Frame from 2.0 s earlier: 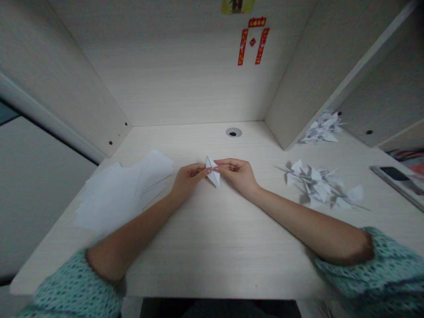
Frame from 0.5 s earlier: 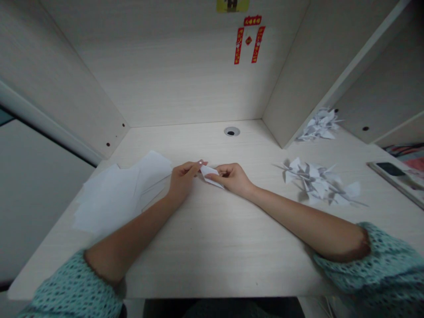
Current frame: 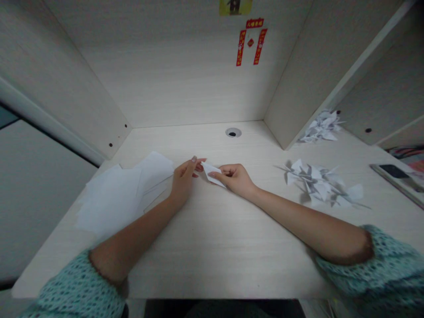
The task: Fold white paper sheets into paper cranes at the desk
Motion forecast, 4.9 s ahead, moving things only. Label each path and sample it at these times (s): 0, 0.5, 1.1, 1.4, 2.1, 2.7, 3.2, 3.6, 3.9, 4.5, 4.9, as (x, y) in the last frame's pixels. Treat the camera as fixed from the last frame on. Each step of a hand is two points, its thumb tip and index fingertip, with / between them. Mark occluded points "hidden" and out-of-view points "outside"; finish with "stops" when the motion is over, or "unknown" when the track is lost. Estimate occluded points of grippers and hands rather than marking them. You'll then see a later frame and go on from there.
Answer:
partly folded white paper crane: (212, 173) (207, 173) (205, 173) (203, 171) (202, 170) (207, 173) (206, 172) (207, 176) (211, 182) (218, 162) (216, 162)
left hand: (197, 159)/(205, 161) (198, 160)/(202, 163) (196, 159)/(200, 166) (193, 159)/(199, 164) (191, 158)/(197, 164) (197, 159)/(198, 172) (198, 160)/(202, 167) (200, 160)/(204, 167) (207, 167)/(209, 174) (214, 173)/(204, 153) (213, 171)/(209, 156)
right hand: (210, 175)/(217, 183) (210, 173)/(211, 184) (210, 175)/(212, 186) (211, 173)/(214, 186) (210, 176)/(212, 188) (213, 170)/(212, 175) (208, 182)/(213, 186) (208, 185)/(208, 181) (210, 177)/(212, 180) (221, 161)/(230, 157) (221, 162)/(235, 160)

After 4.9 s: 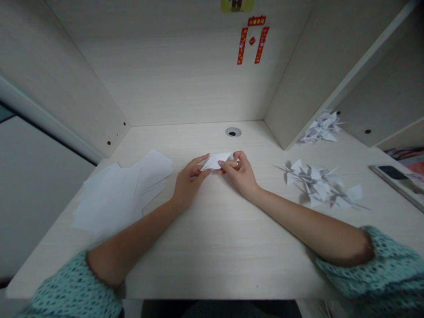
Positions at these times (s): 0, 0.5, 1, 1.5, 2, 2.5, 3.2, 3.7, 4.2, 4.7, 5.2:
left hand: (212, 170)/(208, 156) (209, 169)/(211, 162) (208, 168)/(210, 163) (211, 170)/(212, 168) (211, 170)/(212, 168) (213, 172)/(211, 169) (209, 168)/(208, 167) (207, 168)/(206, 166) (206, 168)/(205, 167) (207, 166)/(203, 157) (211, 171)/(208, 159)
right hand: (221, 161)/(235, 160) (217, 168)/(222, 155) (214, 172)/(211, 162) (215, 171)/(212, 166) (215, 170)/(215, 171) (215, 168)/(215, 170) (216, 168)/(213, 165) (217, 166)/(215, 164) (217, 166)/(215, 165) (219, 164)/(216, 163) (216, 168)/(214, 166)

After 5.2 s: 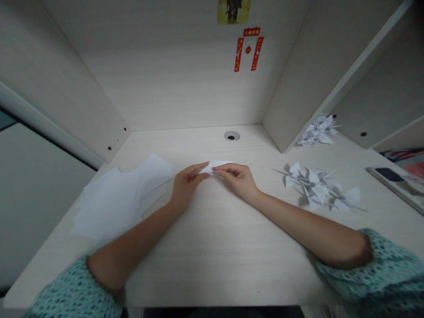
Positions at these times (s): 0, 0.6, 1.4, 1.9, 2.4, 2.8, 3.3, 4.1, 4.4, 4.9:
right hand: (216, 172)/(214, 171) (216, 172)/(215, 164) (216, 170)/(215, 166) (217, 169)/(216, 166) (217, 169)/(218, 166) (215, 173)/(214, 170) (213, 174)/(217, 168) (218, 170)/(228, 173) (218, 170)/(228, 172) (219, 169)/(224, 171)

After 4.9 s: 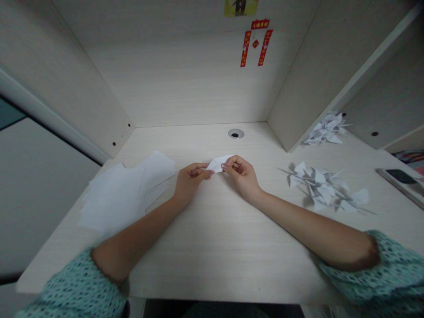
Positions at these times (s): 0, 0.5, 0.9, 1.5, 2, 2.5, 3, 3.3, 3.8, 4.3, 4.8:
left hand: (214, 171)/(211, 167) (214, 171)/(215, 174) (211, 167)/(209, 172) (213, 171)/(207, 161) (213, 171)/(213, 164) (214, 172)/(214, 165) (212, 170)/(212, 169) stops
right hand: (222, 166)/(228, 168) (221, 170)/(218, 172) (212, 178)/(215, 170) (214, 174)/(215, 167) (216, 172)/(214, 168) stops

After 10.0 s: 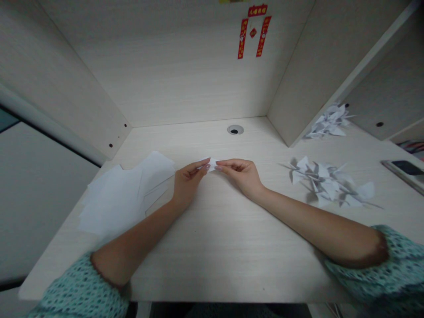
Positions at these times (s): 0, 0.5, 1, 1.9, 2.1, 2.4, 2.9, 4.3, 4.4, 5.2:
left hand: (210, 167)/(210, 160) (209, 167)/(209, 160) (208, 167)/(207, 159) (208, 166)/(207, 159) (208, 166)/(207, 159) (210, 168)/(210, 162) (211, 169)/(209, 167) (211, 170)/(205, 158) (212, 171)/(206, 159) (207, 167)/(198, 152)

